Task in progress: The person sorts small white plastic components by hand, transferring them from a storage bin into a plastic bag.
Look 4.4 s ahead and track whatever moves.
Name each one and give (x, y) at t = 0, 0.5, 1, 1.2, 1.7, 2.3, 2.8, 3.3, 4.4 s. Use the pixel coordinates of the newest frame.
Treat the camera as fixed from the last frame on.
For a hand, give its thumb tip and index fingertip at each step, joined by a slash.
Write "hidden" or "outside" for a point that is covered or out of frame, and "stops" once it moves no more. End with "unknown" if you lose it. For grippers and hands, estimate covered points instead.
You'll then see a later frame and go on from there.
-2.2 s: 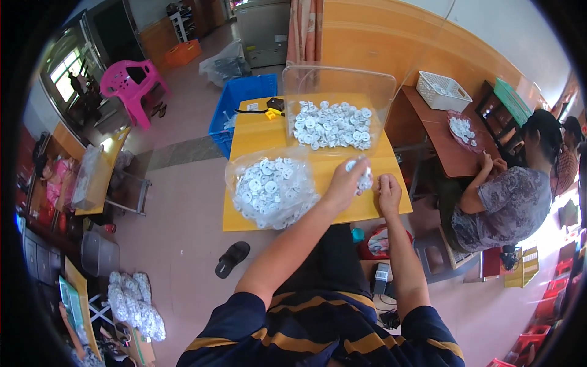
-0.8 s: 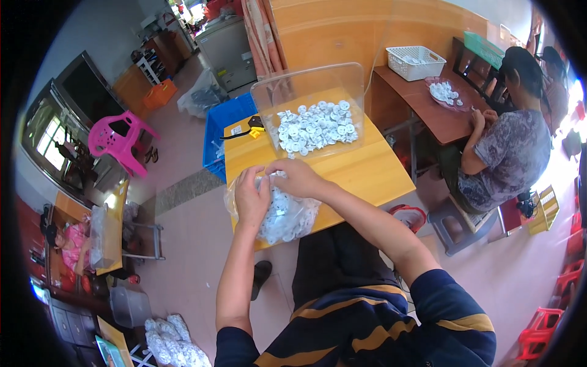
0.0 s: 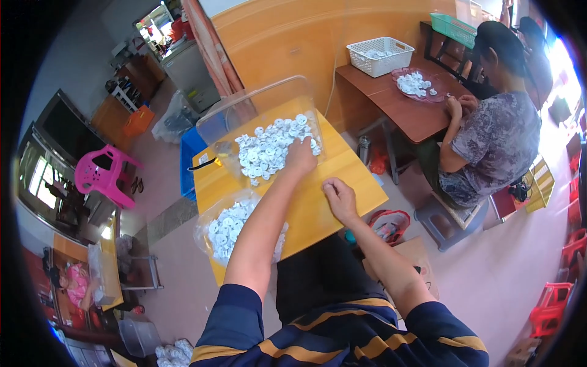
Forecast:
handful of white plastic components: hidden (307, 159) (305, 183) (298, 185) (304, 182) (313, 184) (317, 177) (309, 177) (331, 182)
left hand: (310, 156)/(307, 138) (309, 174)/(313, 160) (311, 220)/(312, 201) (310, 220)/(309, 200) (307, 219)/(305, 200) (318, 222)/(319, 206) (328, 197)/(329, 178) (338, 184)/(342, 163) (297, 209)/(284, 185)
right hand: (325, 185)/(325, 184) (325, 184)/(324, 184) (327, 180)/(326, 177) (316, 182)/(310, 173) (327, 198)/(322, 189) (353, 172)/(348, 166) stops

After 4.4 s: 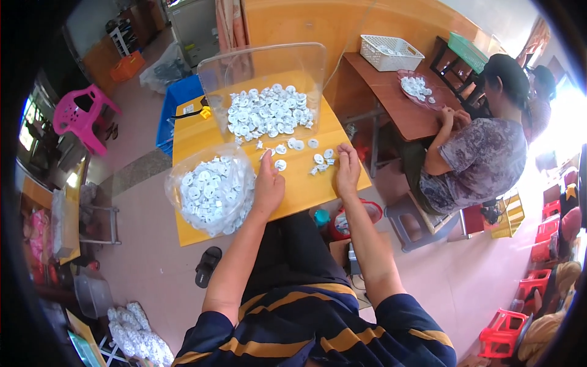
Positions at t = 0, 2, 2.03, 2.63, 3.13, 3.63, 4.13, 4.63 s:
clear plastic bag of white components: (212, 191) (212, 191) (212, 191) (212, 191) (212, 191) (220, 203) (219, 196) (222, 192)
handful of white plastic components: (316, 158) (325, 159) (327, 159) (327, 157) (230, 150) (205, 167) hidden hidden
left hand: (279, 176)/(269, 150) (322, 159)/(319, 146) (324, 158)/(321, 145) (323, 150)/(327, 145) (217, 143)/(223, 133) (195, 157)/(199, 151) (206, 186)/(212, 182) (196, 140)/(194, 129)
right hand: (343, 152)/(341, 145) (320, 162)/(322, 148) (321, 162)/(323, 147) (329, 151)/(329, 147) (228, 138)/(229, 134) (201, 161)/(203, 157) (274, 168)/(273, 162) (270, 181)/(268, 173)

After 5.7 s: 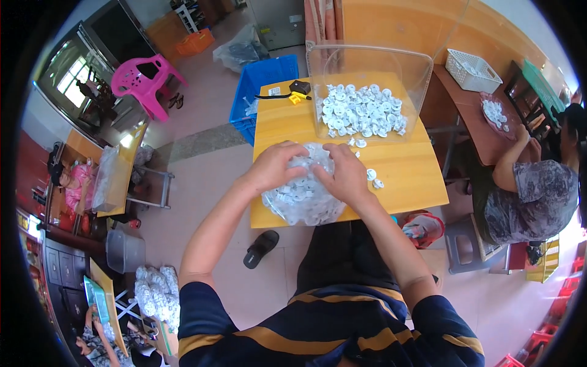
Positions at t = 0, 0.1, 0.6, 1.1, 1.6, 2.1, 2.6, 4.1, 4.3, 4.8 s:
clear plastic bag of white components: (303, 188) (302, 187) (303, 181) (302, 179) (303, 174) (297, 164) (293, 162) stops
left hand: (302, 172)/(305, 155) (300, 171)/(301, 157) (269, 147)/(262, 140) (261, 142)/(261, 146) (244, 126)/(245, 128) (232, 111)/(234, 116) (236, 116)/(233, 112) (381, 171)/(376, 159) (386, 184)/(385, 164) (370, 172)/(365, 154)
right hand: (319, 164)/(327, 148) (318, 166)/(325, 149) (333, 154)/(334, 153) (339, 146)/(339, 146) (353, 140)/(352, 142) (347, 139)/(347, 142) (366, 144)/(362, 144) (384, 178)/(385, 167) (389, 181)/(391, 166) (377, 138)/(375, 125)

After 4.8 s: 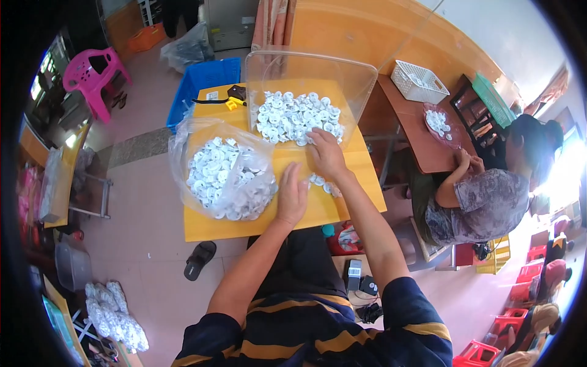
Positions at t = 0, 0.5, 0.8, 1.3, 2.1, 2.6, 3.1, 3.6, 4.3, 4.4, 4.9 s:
right hand: (312, 147)/(310, 135) (316, 161)/(312, 156) (330, 148)/(325, 140) (313, 164)/(304, 160) (306, 147)/(300, 140) (321, 166)/(313, 159) (347, 161)/(342, 152) (347, 177)/(348, 165) stops

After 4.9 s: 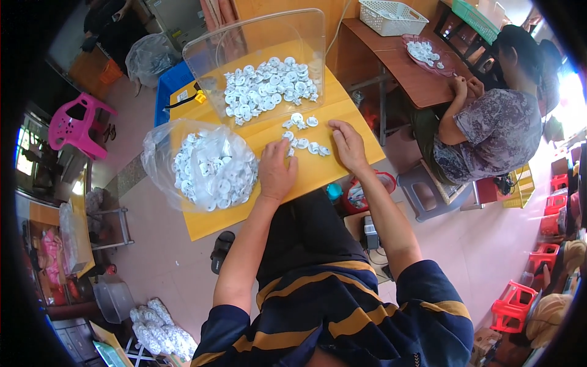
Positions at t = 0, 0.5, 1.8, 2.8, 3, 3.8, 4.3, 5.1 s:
handful of white plastic components: (303, 137) (303, 137) (312, 145) (306, 140) (310, 140) (303, 144) (213, 151) (142, 142)
left hand: (293, 158)/(288, 140) (293, 159)/(287, 139) (313, 145)/(309, 137) (304, 144)/(298, 142) (308, 142)/(301, 141) (304, 143)/(300, 140) (230, 135)/(228, 133) (159, 141)/(146, 131)
right hand: (336, 130)/(332, 123) (336, 130)/(332, 123) (312, 137)/(312, 130) (311, 125)/(310, 124) (318, 123)/(316, 122) (309, 143)/(306, 135) (309, 139)/(310, 130) (311, 136)/(314, 129)

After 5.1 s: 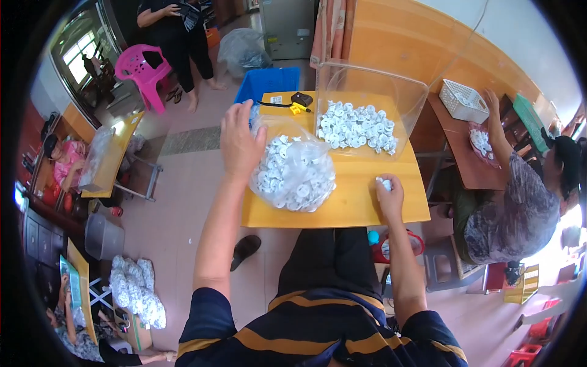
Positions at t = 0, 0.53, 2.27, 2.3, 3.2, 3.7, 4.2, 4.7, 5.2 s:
clear plastic bag of white components: (292, 169) (286, 174) (301, 169) (301, 168) (322, 186) (320, 186) (326, 183) (309, 198) (312, 191)
handful of white plastic components: (251, 117) (246, 130) hidden hidden hidden hidden hidden hidden hidden
left hand: (265, 126)/(257, 111) (243, 131)/(243, 121) (252, 116)/(254, 103) (253, 113)/(257, 100) (291, 172)/(294, 162) (291, 171)/(293, 160) (285, 155)/(288, 145) (314, 139)/(317, 131) (289, 136)/(295, 129)
right hand: (378, 182)/(382, 177) (245, 140)/(250, 134) (369, 108)/(376, 124) (374, 100)/(379, 117) (384, 138)/(377, 138) (392, 154)/(398, 155) (375, 118)/(376, 136) (315, 138)/(314, 157) (302, 138)/(307, 158)

